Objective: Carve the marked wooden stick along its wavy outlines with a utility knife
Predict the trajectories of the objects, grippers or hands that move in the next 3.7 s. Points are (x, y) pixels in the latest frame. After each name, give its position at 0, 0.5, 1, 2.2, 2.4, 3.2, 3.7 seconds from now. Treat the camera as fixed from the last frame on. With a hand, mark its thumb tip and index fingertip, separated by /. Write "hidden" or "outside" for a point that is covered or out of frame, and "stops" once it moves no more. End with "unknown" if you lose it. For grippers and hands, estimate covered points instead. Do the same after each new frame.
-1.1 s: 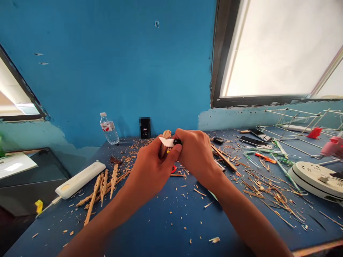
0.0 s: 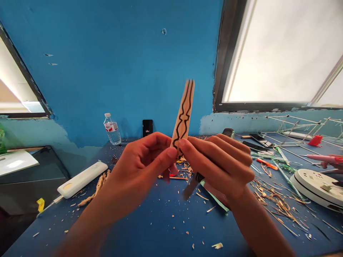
wooden stick with black wavy outlines: (183, 118) (193, 95) (212, 106) (111, 115) (120, 169) (174, 148) (178, 147)
green and black utility knife: (199, 176) (201, 162) (198, 165) (202, 147) (207, 146) (194, 157) (194, 157)
left hand: (179, 147)/(175, 148) (184, 151)/(193, 151) (189, 166)/(199, 153) (179, 139)/(174, 139) (184, 146)/(184, 143) (182, 155)/(179, 161) (186, 165)/(180, 158)
right hand: (184, 155)/(180, 149) (188, 159)/(193, 162) (189, 166)/(181, 169) (175, 150)/(176, 136) (182, 149)/(180, 147) (190, 156)/(192, 154) (194, 159)/(198, 158)

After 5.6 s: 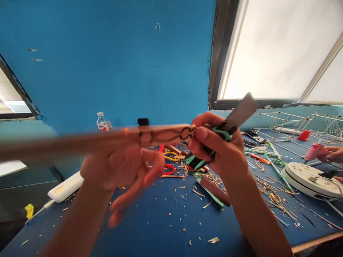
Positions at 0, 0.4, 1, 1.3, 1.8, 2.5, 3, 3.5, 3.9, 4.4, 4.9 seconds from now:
wooden stick with black wavy outlines: (121, 139) (127, 92) (82, 59) (149, 78) (145, 70) (202, 86) (206, 90) (188, 96) (141, 71) (120, 152) (161, 190)
green and black utility knife: (215, 139) (193, 151) (206, 132) (192, 149) (194, 147) (187, 163) (182, 159) (181, 151) (187, 148) (207, 141) (220, 139)
left hand: (142, 134)/(172, 142) (164, 133)/(166, 146) (123, 117)/(120, 128) (156, 130)/(155, 139) (148, 127)/(153, 141) (171, 145)/(173, 161) (168, 140)/(170, 161) (169, 137)/(168, 160) (154, 124)/(159, 136) (183, 148)/(183, 146) (191, 162)/(183, 169)
right hand: (193, 132)/(193, 134) (168, 145)/(174, 150) (188, 132)/(199, 130) (174, 152)/(185, 155) (176, 150)/(187, 150) (175, 163)/(179, 163) (171, 155)/(177, 161) (174, 150)/(180, 154) (170, 149)/(179, 151) (182, 137)/(182, 136) (195, 133)/(195, 142)

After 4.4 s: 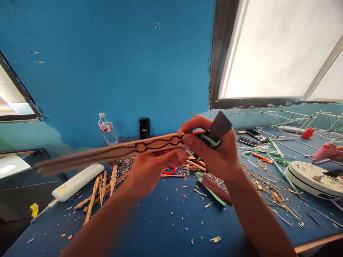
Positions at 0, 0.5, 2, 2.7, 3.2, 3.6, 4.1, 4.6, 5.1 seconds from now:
wooden stick with black wavy outlines: (122, 151) (163, 189) (162, 162) (153, 178) (159, 181) (167, 156) (167, 156) (171, 159) (170, 147)
green and black utility knife: (208, 140) (222, 137) (194, 139) (205, 144) (209, 145) (199, 159) (190, 164) (190, 169) (182, 154)
left hand: (184, 147)/(184, 145) (192, 160)/(184, 168) (181, 151)/(175, 149) (170, 151)/(181, 167) (170, 149)/(180, 157) (195, 183)/(179, 164) (196, 179)/(170, 168) (186, 177)/(168, 175) (188, 154)/(171, 162)
right hand: (183, 136)/(183, 135) (196, 132)/(196, 140) (179, 135)/(190, 143) (196, 132)/(197, 132) (197, 152)/(193, 148) (181, 162)/(195, 166) (169, 169)/(193, 168) (170, 167)/(194, 171) (177, 155)/(183, 162)

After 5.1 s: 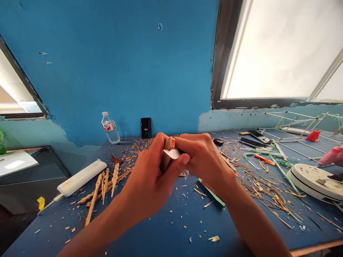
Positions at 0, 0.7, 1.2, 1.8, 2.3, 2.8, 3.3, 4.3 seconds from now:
wooden stick with black wavy outlines: (169, 145) (157, 156) (181, 126) (183, 79) (215, 89) (230, 85) (238, 87) (204, 102)
green and black utility knife: (181, 153) (192, 152) (209, 140) (198, 155) (196, 164) (195, 170) (195, 166) (185, 155)
left hand: (186, 152)/(169, 159) (168, 147)/(170, 161) (161, 141)/(172, 142) (184, 160)/(179, 162) (183, 167)/(190, 164) (181, 166)/(192, 165) (177, 159)/(180, 175) (180, 153)/(181, 160)
right hand: (176, 153)/(182, 160) (180, 163)/(184, 158) (185, 133)/(180, 125) (175, 159)/(179, 152) (176, 164)/(180, 162) (171, 165)/(179, 164) (171, 160)/(178, 161) (165, 152)/(174, 157)

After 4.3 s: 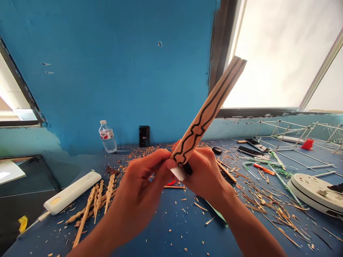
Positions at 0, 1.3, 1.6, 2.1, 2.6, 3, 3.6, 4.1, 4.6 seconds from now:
wooden stick with black wavy outlines: (205, 118) (173, 95) (192, 102) (153, 198) (169, 166) (170, 166) (172, 164) (173, 157) (162, 169)
green and black utility knife: (186, 169) (217, 161) (212, 160) (192, 164) (191, 169) (189, 174) (186, 175) (184, 166) (179, 151)
left hand: (182, 168)/(183, 176) (161, 150)/(170, 167) (187, 166)/(185, 180) (182, 164)/(185, 165) (190, 182)/(178, 176) (198, 184)/(162, 184) (181, 182)/(163, 185) (186, 171)/(169, 178) (179, 154)/(169, 158)
right hand: (166, 167)/(175, 172) (189, 155)/(195, 152) (180, 162)/(183, 154) (188, 156)/(174, 149) (186, 169)/(192, 172) (179, 171)/(191, 180) (181, 171)/(189, 180) (183, 169)/(181, 175) (176, 155)/(183, 157)

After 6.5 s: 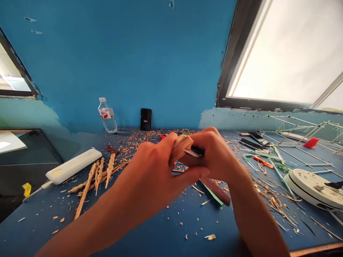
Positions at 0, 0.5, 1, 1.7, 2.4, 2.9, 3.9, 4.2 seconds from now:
wooden stick with black wavy outlines: (180, 147) (179, 149) (173, 145) (177, 139) (169, 141) (146, 174) (155, 174) (154, 162)
green and black utility knife: (197, 151) (192, 152) (196, 153) (189, 147) (205, 144) (213, 139) (203, 147) (199, 150)
left hand: (205, 167)/(174, 166) (202, 168)/(179, 169) (204, 175)/(166, 165) (194, 154)/(177, 162) (198, 158)/(179, 153) (163, 157)/(184, 168) (174, 132)/(185, 149) (196, 176)/(183, 159)
right hand: (189, 157)/(194, 163) (189, 164)/(192, 165) (185, 158)/(194, 162) (185, 151)/(186, 156) (181, 145)/(195, 145) (210, 110)/(206, 112) unknown

